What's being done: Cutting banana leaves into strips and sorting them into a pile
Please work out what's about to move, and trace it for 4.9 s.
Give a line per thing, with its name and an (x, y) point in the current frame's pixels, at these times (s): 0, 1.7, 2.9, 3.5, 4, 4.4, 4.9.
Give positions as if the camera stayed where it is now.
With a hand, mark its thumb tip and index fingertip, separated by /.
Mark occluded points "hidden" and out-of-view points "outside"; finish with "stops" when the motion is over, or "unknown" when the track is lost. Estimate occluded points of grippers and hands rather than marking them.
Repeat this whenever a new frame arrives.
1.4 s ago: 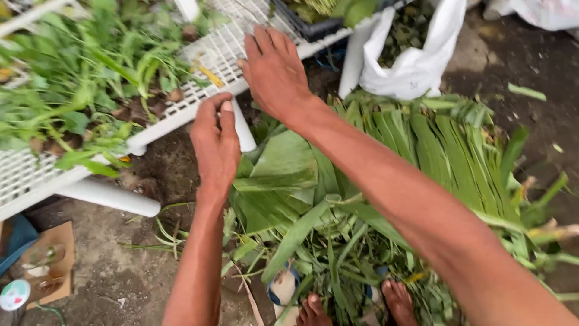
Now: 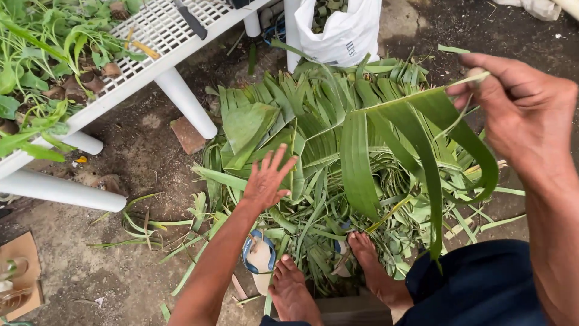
large split banana leaf: (348, 145) (292, 104) (262, 145) (265, 151) (263, 152) (269, 150) (268, 152)
left hand: (285, 192)/(294, 154) (195, 127)/(190, 131) (337, 171)/(334, 179) (323, 171)/(320, 163) (318, 177)/(314, 168) (325, 180)/(320, 172) (327, 183)/(321, 175)

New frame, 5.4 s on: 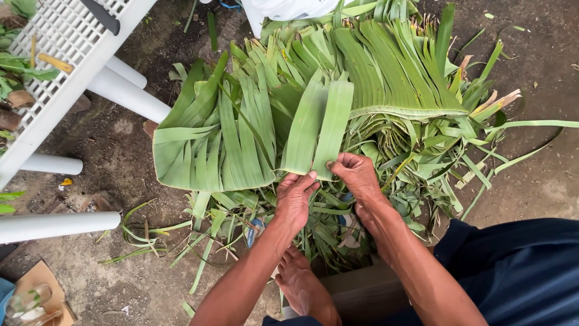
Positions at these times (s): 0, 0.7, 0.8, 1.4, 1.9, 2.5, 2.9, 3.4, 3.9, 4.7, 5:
bunch of banana leaf strips: hidden hidden hidden hidden hidden (357, 144) (381, 124) (359, 125) (337, 127) (341, 125) (341, 124)
left hand: (313, 174)/(308, 167) (317, 173)/(310, 167) (319, 175)/(313, 168) (321, 165)/(316, 158) (318, 164)/(320, 161) (315, 162)/(319, 171) (310, 165)/(314, 178) (303, 171)/(306, 189) (304, 170)/(305, 189) (311, 167)/(309, 183) (312, 166)/(318, 170)
right hand: (328, 166)/(329, 168) (328, 164)/(330, 164) (337, 142)/(341, 152) (360, 134)/(357, 131) (343, 153)/(347, 158) (343, 153)/(346, 157) (379, 124)/(382, 128) (338, 157)/(335, 154) (319, 164)/(320, 161) (323, 162)/(323, 161) (324, 162)/(326, 162)

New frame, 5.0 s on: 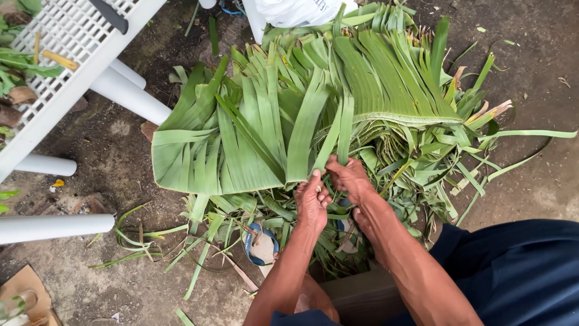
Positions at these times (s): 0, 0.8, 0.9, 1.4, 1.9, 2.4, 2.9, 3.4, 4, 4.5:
bunch of banana leaf strips: (346, 129) (349, 122) (351, 123) (383, 110) (341, 144) (345, 137) (345, 138) (343, 138) (356, 118) (433, 81)
left hand: (317, 170)/(323, 174) (315, 169)/(327, 179) (303, 171)/(321, 188) (305, 176)/(311, 186) (314, 178)/(310, 173) (306, 174)/(305, 173) (312, 175)/(309, 175) (314, 176)/(310, 174) (314, 177)/(314, 174) (306, 169)/(308, 168)
right hand: (329, 165)/(330, 166) (330, 150)/(337, 155) (328, 151)/(338, 155) (363, 120)/(364, 125) (331, 161)/(332, 167) (325, 165)/(330, 166) (328, 163)/(330, 166) (325, 165)/(330, 167) (336, 133)/(340, 140) (384, 102)/(381, 113)

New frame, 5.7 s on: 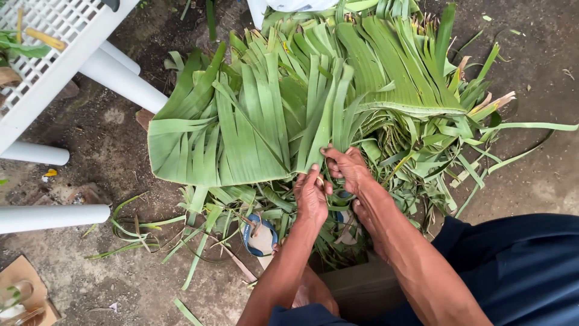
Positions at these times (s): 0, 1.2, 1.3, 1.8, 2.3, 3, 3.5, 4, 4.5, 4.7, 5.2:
bunch of banana leaf strips: (348, 120) (349, 117) (354, 111) (484, 68) (365, 114) (360, 110) (389, 109) (372, 107) (369, 111) (389, 105) (378, 113)
left hand: (313, 164)/(313, 173) (319, 159)/(316, 157) (319, 160)/(317, 158) (309, 162)/(311, 163) (313, 155)/(313, 168) (316, 162)/(315, 176) (316, 149)/(319, 163) (316, 160)/(316, 157) (308, 149)/(318, 149) (307, 147)/(315, 160) (318, 160)/(318, 161)
right hand: (325, 150)/(330, 157) (326, 152)/(330, 156) (333, 140)/(336, 145) (437, 67)/(421, 85) (332, 144)/(338, 154) (333, 143)/(331, 153) (358, 122)/(362, 130) (348, 143)/(344, 143) (333, 142)/(340, 151) (360, 120)/(361, 127) (354, 147)/(348, 155)

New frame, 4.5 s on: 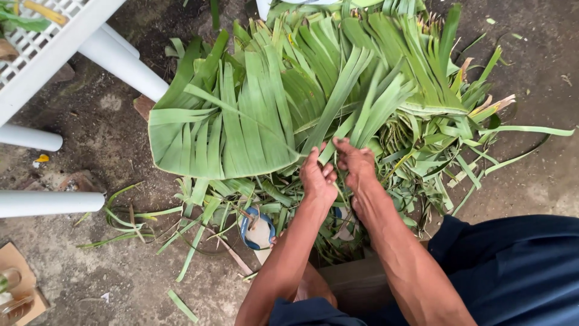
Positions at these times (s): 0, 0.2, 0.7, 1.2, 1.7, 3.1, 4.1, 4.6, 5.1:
large split banana leaf: (237, 129) (236, 132) (243, 128) (241, 133) (245, 130) (249, 129) (247, 129) (241, 127) (245, 129)
bunch of banana leaf strips: (375, 110) (396, 106) (384, 113) (361, 134) (360, 132) (363, 118) (359, 120) (439, 53) (380, 113)
left hand: (312, 146)/(322, 146) (311, 143)/(319, 157) (321, 157)/(321, 159) (315, 151)/(324, 153) (319, 157)/(317, 155) (316, 169)/(313, 163) (320, 166)/(316, 160) (311, 163)/(309, 164) (312, 161)/(312, 162)
right hand: (338, 140)/(343, 150) (366, 119)/(366, 126) (359, 146)/(352, 153) (336, 173)/(340, 173) (339, 171)/(342, 170) (337, 158)/(342, 159) (331, 156)/(334, 160) (465, 42)/(466, 47) (340, 140)/(339, 156)

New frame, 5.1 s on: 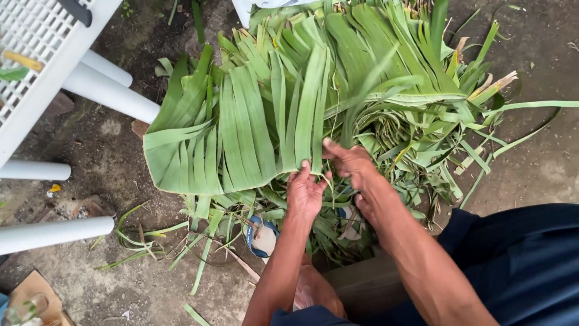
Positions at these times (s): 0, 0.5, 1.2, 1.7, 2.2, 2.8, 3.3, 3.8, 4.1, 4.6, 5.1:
large split banana leaf: (233, 140) (228, 143) (226, 143) (225, 141) (226, 142) (226, 141) (223, 140) (222, 145) stops
bunch of banana leaf strips: (362, 107) (385, 96) (336, 114) (328, 115) (328, 116) (329, 113) (508, 9) (342, 110) (364, 107) (414, 87) (342, 117)
left hand: (304, 162)/(304, 164) (313, 161)/(308, 175) (312, 168)/(304, 170) (303, 166)/(300, 175) (306, 166)/(301, 171) (309, 163)/(302, 161) (297, 167)/(297, 168) (301, 162)/(300, 167) (304, 158)/(303, 167) (303, 172)/(301, 185) (311, 176)/(306, 174)
right hand: (326, 139)/(328, 155) (353, 114)/(355, 123) (315, 158)/(320, 162) (315, 161)/(317, 161) (315, 162)/(317, 159) (313, 157)/(317, 156) outside/(463, 11) (314, 150)/(318, 160) (323, 145)/(327, 155) (388, 101)/(393, 107) (325, 154)/(324, 163)

